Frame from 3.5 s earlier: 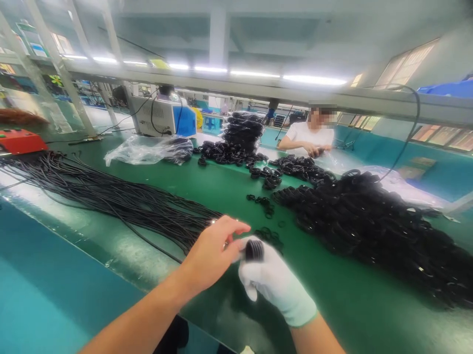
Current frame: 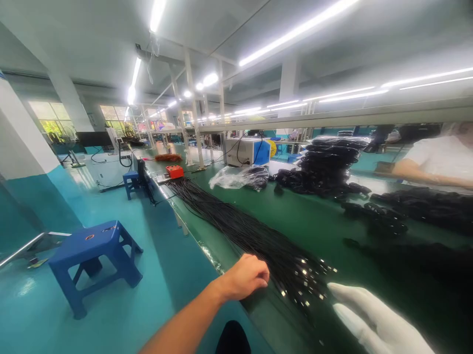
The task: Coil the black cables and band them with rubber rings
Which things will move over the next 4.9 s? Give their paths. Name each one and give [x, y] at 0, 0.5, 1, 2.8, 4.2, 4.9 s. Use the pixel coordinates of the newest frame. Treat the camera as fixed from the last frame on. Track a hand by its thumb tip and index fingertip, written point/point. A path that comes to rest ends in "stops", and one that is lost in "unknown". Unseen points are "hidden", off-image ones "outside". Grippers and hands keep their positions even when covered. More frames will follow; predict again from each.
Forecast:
black cable: hidden [346, 335] outside outside outside outside
left hand: [267, 284]/[265, 285] [332, 321]/[334, 323] outside [349, 300]/[346, 312] [373, 323]/[368, 329] [356, 352]/[348, 345]

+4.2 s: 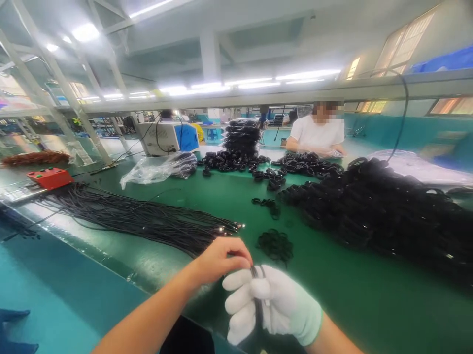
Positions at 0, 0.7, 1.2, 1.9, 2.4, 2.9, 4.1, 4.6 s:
black cable: [257, 295] [244, 304] [257, 272] [241, 292] [248, 305] outside [258, 292] [240, 276]
left hand: [247, 260]/[247, 265] [238, 288]/[234, 286] [221, 270]/[226, 277] [243, 284]/[235, 277] [235, 279]/[240, 274] outside [238, 272]/[249, 279] [208, 328]/[216, 330]
right hand: [259, 285]/[236, 283] [240, 293]/[225, 290] [258, 250]/[243, 239] [236, 286]/[226, 278] [244, 293]/[225, 298] outside [251, 281]/[222, 298] [236, 249]/[220, 258]

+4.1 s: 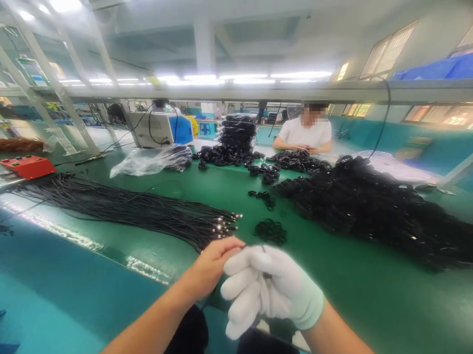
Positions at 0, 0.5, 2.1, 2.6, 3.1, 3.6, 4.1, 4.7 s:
black cable: [262, 265] [246, 253] [220, 296] [237, 265] [231, 294] [226, 319] [226, 299] [230, 296]
left hand: [242, 252]/[251, 258] [220, 296]/[225, 299] [220, 253]/[219, 255] [219, 291]/[223, 302] [218, 269]/[220, 289] [218, 291]/[216, 291] unknown
right hand: [258, 254]/[232, 271] [242, 230]/[225, 239] [221, 278]/[198, 284] [235, 240]/[232, 241] [234, 265]/[220, 266] [218, 300]/[206, 301] [228, 271]/[221, 266] [224, 276]/[215, 274]

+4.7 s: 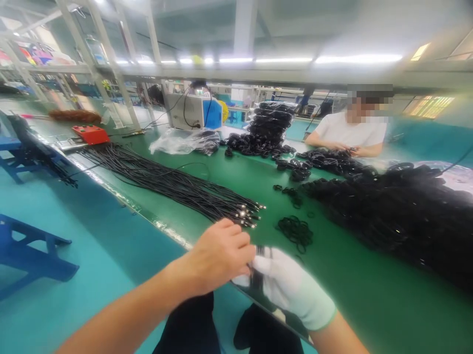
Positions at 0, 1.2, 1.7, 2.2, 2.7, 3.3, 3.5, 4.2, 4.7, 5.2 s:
black cable: [257, 275] [248, 267] [250, 275] [257, 283] [257, 271] [270, 254] [274, 252] [273, 259] [277, 257] [327, 231]
left hand: [254, 265]/[245, 264] [238, 265]/[243, 258] [242, 270]/[248, 266] [250, 268]/[269, 266] [250, 253]/[266, 258] [259, 242]/[273, 238] [264, 239]/[269, 232] [265, 244]/[268, 243] [265, 242]/[277, 240] [283, 243]/[286, 245]
right hand: [254, 256]/[244, 252] [246, 282]/[232, 299] [243, 299]/[235, 324] [247, 306]/[236, 322] [280, 277]/[269, 236] [264, 271]/[249, 244] [272, 256]/[256, 249] [264, 262]/[258, 268] [270, 258]/[258, 257] [326, 216]/[314, 216]

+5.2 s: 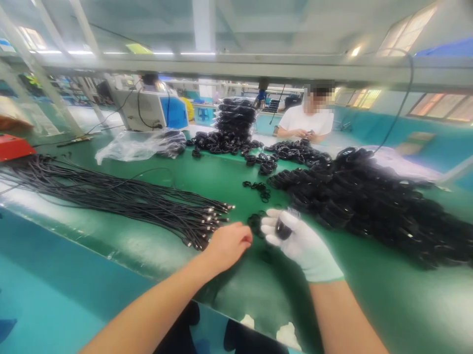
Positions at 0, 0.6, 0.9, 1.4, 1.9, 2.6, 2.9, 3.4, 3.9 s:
black cable: [285, 226] [264, 227] [267, 234] [262, 232] [243, 248] [257, 246] [247, 243] [241, 245] [239, 246]
black rubber ring: hidden [247, 236] [242, 241] [238, 262] [246, 267] hidden hidden hidden hidden
left hand: [248, 246]/[252, 247] [253, 230]/[247, 238] [247, 232]/[242, 242] [226, 262]/[239, 259] [242, 274]/[244, 246] [239, 234]/[243, 226] [239, 237]/[250, 226] [230, 232]/[244, 222] [227, 235]/[241, 230]
right hand: [283, 212]/[274, 213] [249, 227]/[253, 219] [264, 239]/[251, 229] [249, 247]/[247, 231] [236, 264]/[240, 220] [252, 263]/[238, 232] [240, 258]/[234, 240] [247, 242]/[231, 228] [237, 261]/[227, 233]

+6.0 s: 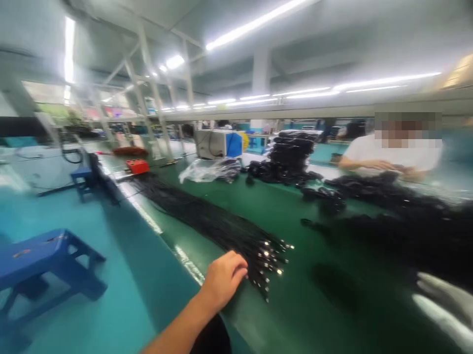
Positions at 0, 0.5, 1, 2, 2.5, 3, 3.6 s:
black cable: hidden [224, 224] [292, 285] [440, 304] [354, 322] [356, 310] [333, 338]
left hand: [242, 266]/[246, 266] [221, 224]/[226, 225] [274, 264]/[279, 259] [286, 283]/[288, 289] [337, 282]/[335, 290] [290, 262]/[289, 273] [326, 290]/[318, 287]

